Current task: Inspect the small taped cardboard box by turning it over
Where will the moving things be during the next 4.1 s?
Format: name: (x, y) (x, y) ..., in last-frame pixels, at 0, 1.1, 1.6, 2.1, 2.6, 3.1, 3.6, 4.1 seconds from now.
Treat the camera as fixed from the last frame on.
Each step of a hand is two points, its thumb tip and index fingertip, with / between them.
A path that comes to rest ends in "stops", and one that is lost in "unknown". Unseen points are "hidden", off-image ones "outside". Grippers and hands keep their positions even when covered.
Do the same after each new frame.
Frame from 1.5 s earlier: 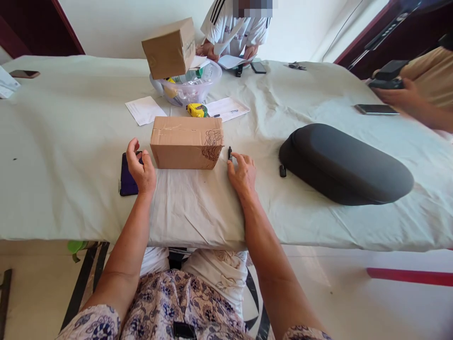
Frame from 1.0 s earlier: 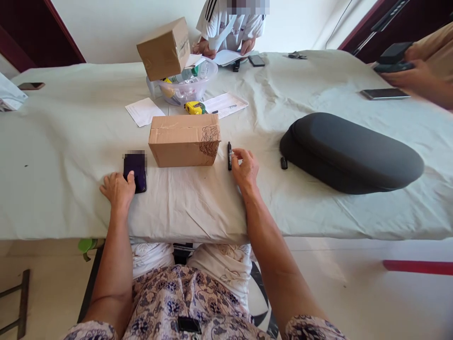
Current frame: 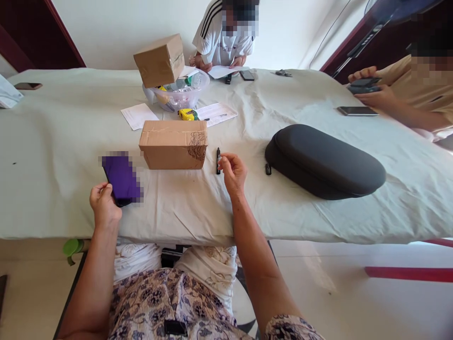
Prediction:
small taped cardboard box with scribbles: (173, 144) (173, 144) (173, 144) (173, 144) (172, 142) (179, 141) (189, 142) (185, 139)
smartphone with dark purple screen: hidden (198, 170) (134, 169) (127, 172) (122, 174) stops
right hand: (222, 157)/(219, 158) (200, 206)/(207, 203) (204, 185)/(201, 183) (214, 161)/(215, 164) (217, 166)/(216, 162) (198, 171)/(203, 164) (196, 167)/(219, 157) (206, 162)/(213, 159)

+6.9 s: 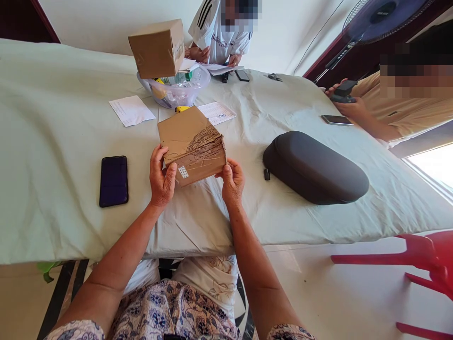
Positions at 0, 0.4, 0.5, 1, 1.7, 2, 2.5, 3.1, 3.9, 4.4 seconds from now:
left hand: (173, 165)/(167, 149) (176, 165)/(169, 152) (176, 165)/(169, 152) (174, 164)/(169, 153) (189, 171)/(168, 153) (191, 173)/(163, 149) (198, 178)/(164, 150) (192, 175)/(159, 149) (178, 164)/(171, 144) (166, 158)/(170, 148)
right hand: (225, 165)/(222, 159) (203, 174)/(219, 152) (196, 178)/(213, 154) (192, 177)/(197, 163) (194, 176)/(203, 155) (189, 182)/(201, 156) (194, 178)/(201, 156) (188, 184)/(196, 159) (216, 163)/(233, 150) (232, 160)/(230, 164)

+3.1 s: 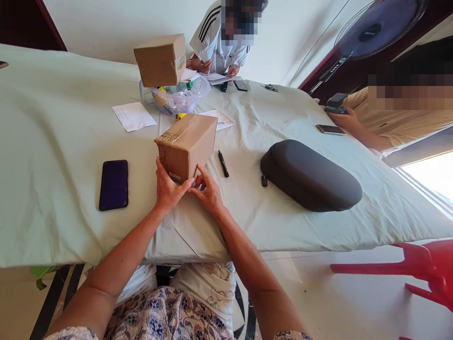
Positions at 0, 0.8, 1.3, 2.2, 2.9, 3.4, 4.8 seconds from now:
small taped cardboard box with scribbles: (187, 146) (196, 150) (196, 152) (204, 165) (194, 162) (191, 162) (185, 156)
left hand: (192, 180)/(160, 154) (178, 169)/(172, 149) (167, 163)/(171, 153) (166, 178)/(167, 151) (176, 169)/(157, 142) (182, 169)/(164, 151) (168, 160)/(155, 146)
right hand: (187, 188)/(195, 164) (215, 168)/(231, 157) (230, 166)/(228, 170) (249, 170)/(238, 161) (231, 171)/(229, 163) (204, 167)/(226, 159) (217, 164)/(215, 167)

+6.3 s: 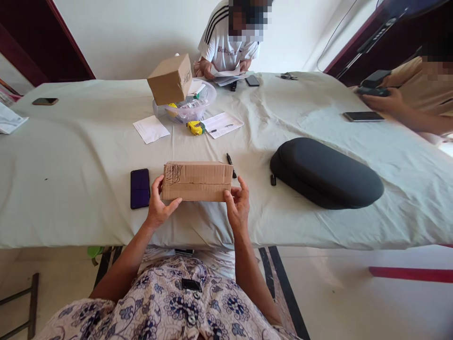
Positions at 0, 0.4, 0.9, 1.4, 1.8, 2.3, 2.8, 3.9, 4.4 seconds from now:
left hand: (179, 198)/(162, 175) (174, 192)/(167, 172) (175, 193)/(169, 187) (172, 187)/(167, 183) (168, 193)/(160, 179) (164, 189)/(158, 176) (181, 173)/(169, 162) (184, 192)/(170, 182) (166, 196)/(165, 186)
right hand: (225, 191)/(236, 178) (229, 187)/(226, 180) (217, 190)/(217, 184) (211, 191)/(222, 174) (221, 177)/(217, 173) (227, 183)/(223, 174) (226, 188)/(223, 178) (207, 192)/(215, 189) (224, 198)/(224, 189)

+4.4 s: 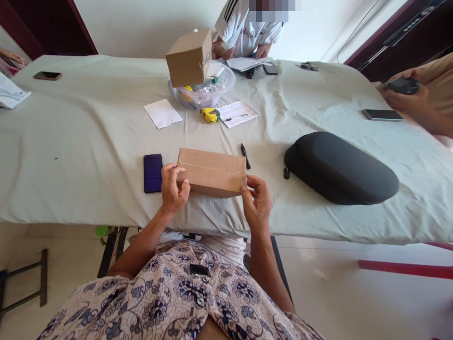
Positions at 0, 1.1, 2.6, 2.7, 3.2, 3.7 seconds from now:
small taped cardboard box with scribbles: (212, 172) (213, 178) (207, 152) (207, 148) (208, 142) (211, 138)
left hand: (184, 180)/(184, 171) (190, 170)/(181, 164) (183, 157)/(184, 152) (183, 154)/(184, 148) (195, 155)/(187, 142) (202, 158)/(195, 144)
right hand: (245, 186)/(245, 177) (248, 181)/(244, 177) (230, 155)/(233, 143) (230, 151)/(235, 137) (229, 152)/(236, 142) (233, 150)/(231, 149)

